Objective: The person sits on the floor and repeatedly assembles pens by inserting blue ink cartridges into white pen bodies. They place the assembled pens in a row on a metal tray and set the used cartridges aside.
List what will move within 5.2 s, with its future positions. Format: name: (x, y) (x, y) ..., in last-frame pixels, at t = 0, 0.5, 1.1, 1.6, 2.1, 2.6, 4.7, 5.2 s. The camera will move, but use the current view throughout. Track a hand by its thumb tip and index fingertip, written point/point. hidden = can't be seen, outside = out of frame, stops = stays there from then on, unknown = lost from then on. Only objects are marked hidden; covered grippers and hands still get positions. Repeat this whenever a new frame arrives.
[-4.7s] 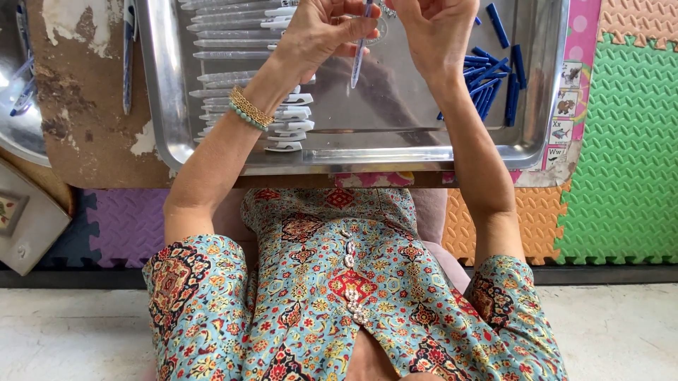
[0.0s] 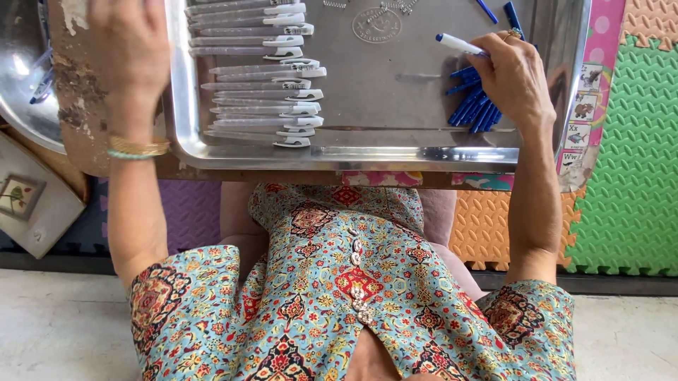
white pen with blue tip: (466, 45) (465, 38) (479, 20) outside outside (489, 4) hidden hidden
translucent pen with blue refill: hidden (148, 27) (333, 38) (364, 42) (362, 45) (361, 49) (447, 31) (458, 31)
left hand: outside (143, 59)/(143, 47) outside (371, 18)/(379, 6) (371, 21)/(380, 7) (375, 24)/(378, 11) unknown
right hand: (471, 53)/(473, 44) (467, 46)/(472, 40) outside outside outside outside outside outside

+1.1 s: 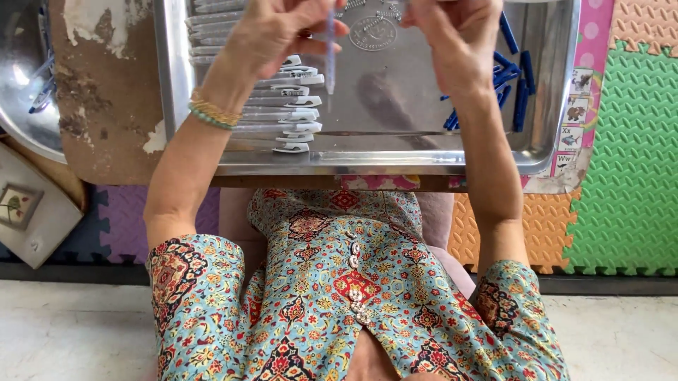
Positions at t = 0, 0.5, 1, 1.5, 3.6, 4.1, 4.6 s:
white pen with blue tip: (471, 26) (489, 1) (485, 2) (480, 10) hidden hidden (369, 19)
translucent pen with blue refill: (331, 44) (360, 48) (358, 51) (357, 55) (441, 36) (451, 37) (433, 17)
left hand: (330, 1)/(337, 0) (367, 25)/(374, 13) (367, 28)/(375, 14) (370, 30)/(374, 18) unknown
right hand: outside outside outside (383, 2)/(382, 6) outside outside (408, 21)/(394, 13)

